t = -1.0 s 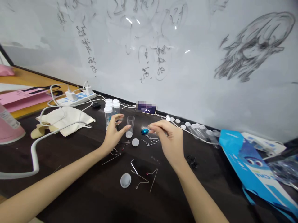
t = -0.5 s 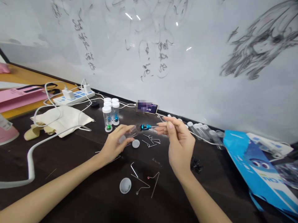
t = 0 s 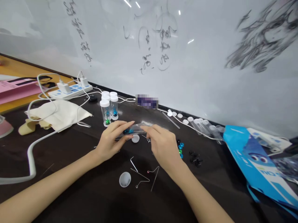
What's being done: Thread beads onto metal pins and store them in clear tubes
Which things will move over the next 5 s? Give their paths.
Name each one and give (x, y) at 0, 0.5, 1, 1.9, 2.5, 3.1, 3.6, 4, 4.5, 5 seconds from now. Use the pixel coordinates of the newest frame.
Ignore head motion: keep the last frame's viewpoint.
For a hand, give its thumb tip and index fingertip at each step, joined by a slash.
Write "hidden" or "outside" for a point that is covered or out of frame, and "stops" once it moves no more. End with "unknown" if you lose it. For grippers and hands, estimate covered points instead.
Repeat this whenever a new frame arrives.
clear plastic tube: (132, 130) (128, 130) (125, 129) (134, 140) (132, 136) (133, 137) (135, 140) (137, 141) (127, 128) (130, 133)
blue bead on a metal pin: (129, 131) (121, 133) (125, 138) (127, 142) (129, 146) (131, 143) (133, 141) (130, 139) (126, 136) (125, 144)
bent silver metal pin: (133, 164) (133, 164) (136, 155) (145, 134) (143, 159) (144, 150) (144, 141) (144, 133) hidden hidden
left hand: (131, 134)/(135, 122) (131, 133)/(134, 122) (127, 127)/(129, 123) (137, 148)/(137, 136) (136, 141)/(136, 132) (137, 144)/(136, 132) (137, 148)/(137, 135) (139, 151)/(141, 137) (130, 131)/(130, 122) (132, 134)/(135, 126)
right hand: (152, 132)/(141, 128) (143, 139)/(136, 127) (135, 165)/(133, 162) (155, 126)/(151, 130) (154, 131)/(150, 134) (138, 165)/(136, 164) (147, 156)/(144, 162) (150, 132)/(146, 135) (140, 138)/(136, 130) (136, 144)/(134, 139)

